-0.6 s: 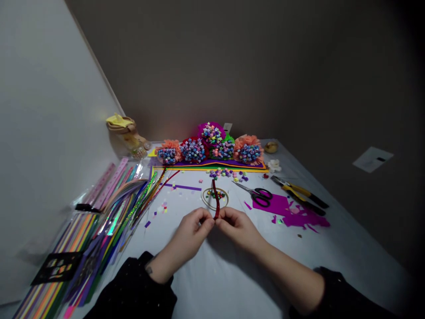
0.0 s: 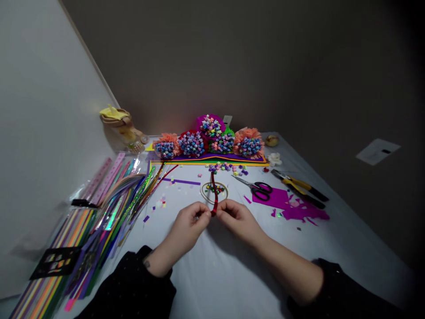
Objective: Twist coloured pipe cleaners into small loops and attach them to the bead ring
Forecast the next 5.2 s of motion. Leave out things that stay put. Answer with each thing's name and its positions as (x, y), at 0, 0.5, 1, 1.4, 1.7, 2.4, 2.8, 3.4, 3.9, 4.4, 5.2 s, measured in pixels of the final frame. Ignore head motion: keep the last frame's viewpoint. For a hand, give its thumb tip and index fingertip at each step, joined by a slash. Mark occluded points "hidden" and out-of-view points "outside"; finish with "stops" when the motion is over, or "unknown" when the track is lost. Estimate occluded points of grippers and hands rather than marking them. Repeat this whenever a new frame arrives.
shiny red paper strip with white back: (215, 193) (212, 194) (180, 212) (184, 208) (191, 208) (183, 214) (176, 218) (203, 213) (214, 246) (251, 257) (252, 256)
left hand: (210, 213)/(211, 218) (208, 213)/(211, 217) (210, 214)/(214, 218) (210, 215)/(211, 219) (213, 219)/(216, 222) (212, 211)/(211, 216) (213, 215)/(214, 219) (213, 215)/(213, 216) (218, 219)/(215, 225) (210, 213)/(211, 218) (211, 215)/(215, 210)
right hand: (216, 213)/(219, 216) (220, 213)/(218, 215) (219, 214)/(217, 215) (217, 215)/(218, 218) (220, 209)/(221, 211) (216, 211)/(219, 214) (217, 216)/(218, 218) (218, 216)/(221, 219) stops

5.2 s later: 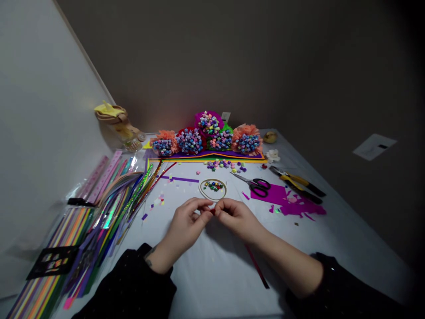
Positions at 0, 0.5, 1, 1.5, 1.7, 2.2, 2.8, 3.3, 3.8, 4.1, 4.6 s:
shiny red paper strip with white back: (250, 252) (249, 252) (217, 207) (205, 190) (205, 194) (196, 202) (197, 203) (202, 204) (191, 213) (230, 253) (216, 212)
left hand: (210, 212)/(213, 207) (209, 212)/(211, 216) (210, 213)/(212, 216) (212, 212)/(212, 216) (216, 214)/(212, 217) (210, 208)/(208, 215) (212, 210)/(209, 219) (211, 211)/(212, 215) (213, 211)/(210, 217) (210, 211)/(210, 218) (209, 210)/(212, 213)
right hand: (214, 214)/(219, 218) (216, 212)/(216, 215) (221, 210)/(220, 212) (220, 214)/(219, 216) (218, 212)/(219, 215) (215, 216)/(213, 210) (216, 215)/(213, 211) (219, 210)/(220, 215) stops

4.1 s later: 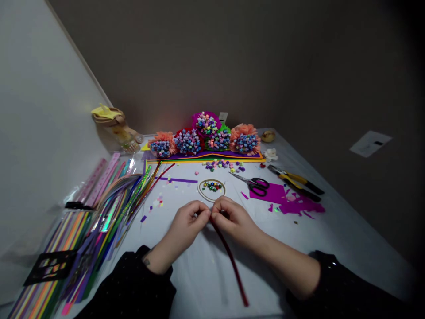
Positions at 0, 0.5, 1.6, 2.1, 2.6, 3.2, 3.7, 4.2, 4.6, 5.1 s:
shiny red paper strip with white back: (230, 253) (215, 213) (205, 199) (198, 204) (196, 204) (187, 200) (193, 214) (225, 245) (211, 212) (215, 205)
right hand: (215, 213)/(217, 219) (214, 213)/(217, 217) (218, 211)/(218, 214) (213, 216)/(212, 210) (214, 215)/(210, 213) (216, 212)/(217, 216) (217, 214)/(218, 219) (215, 213)/(216, 219) (213, 213)/(215, 218) (216, 209)/(219, 209)

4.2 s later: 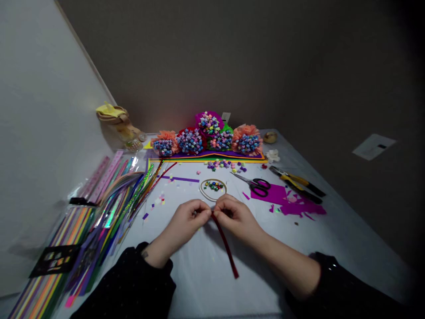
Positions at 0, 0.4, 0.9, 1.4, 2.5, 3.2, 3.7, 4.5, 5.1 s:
shiny red paper strip with white back: (226, 244) (212, 211) (216, 204) (204, 195) (196, 199) (214, 219) (218, 221) (212, 212) (213, 209)
left hand: (210, 213)/(211, 219) (207, 210)/(209, 214) (208, 209)/(210, 213) (212, 210)/(212, 216) (212, 212)/(212, 214) (215, 215)/(211, 224) (208, 211)/(207, 217) (208, 213)/(216, 210) (209, 211)/(211, 214)
right hand: (217, 212)/(217, 218) (214, 212)/(216, 217) (217, 208)/(220, 208) (219, 210)/(218, 213) (215, 211)/(218, 216) (217, 219)/(220, 223) (213, 212)/(215, 220) (212, 213)/(217, 219) (216, 213)/(216, 216)

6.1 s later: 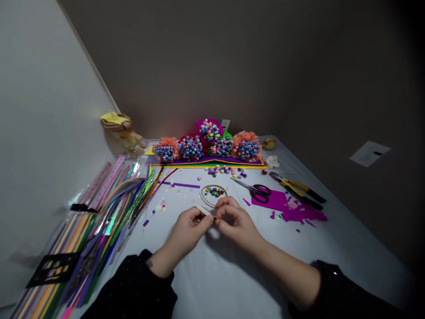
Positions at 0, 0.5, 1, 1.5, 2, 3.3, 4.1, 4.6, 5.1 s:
shiny red paper strip with white back: (208, 213) (202, 212) (199, 209) (204, 213) (221, 234) (211, 217) (218, 210) (215, 212) (214, 213)
right hand: (217, 220)/(218, 223) (215, 220)/(212, 217) (216, 217)/(215, 214) (218, 216)/(220, 219) (218, 220)/(220, 223) (213, 217)/(219, 223) (219, 214)/(222, 210) (221, 216)/(220, 219) (219, 216)/(220, 220)

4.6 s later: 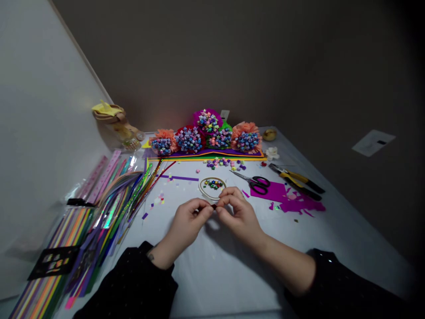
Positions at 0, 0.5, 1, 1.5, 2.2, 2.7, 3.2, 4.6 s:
shiny red paper strip with white back: (213, 205) (212, 206) (210, 204) (206, 211) (215, 223) (211, 210) stops
left hand: (211, 208)/(212, 212) (211, 209)/(210, 213) (211, 210)/(210, 214) (211, 213)/(210, 219) (210, 216)/(211, 223) (207, 211)/(208, 218) (207, 210)/(214, 208) (209, 210)/(211, 214)
right hand: (219, 208)/(219, 211) (217, 209)/(218, 212) (216, 208)/(218, 213) (215, 215)/(218, 219) (217, 219)/(218, 222) (213, 213)/(216, 217) (213, 211)/(217, 217) (216, 211)/(218, 215)

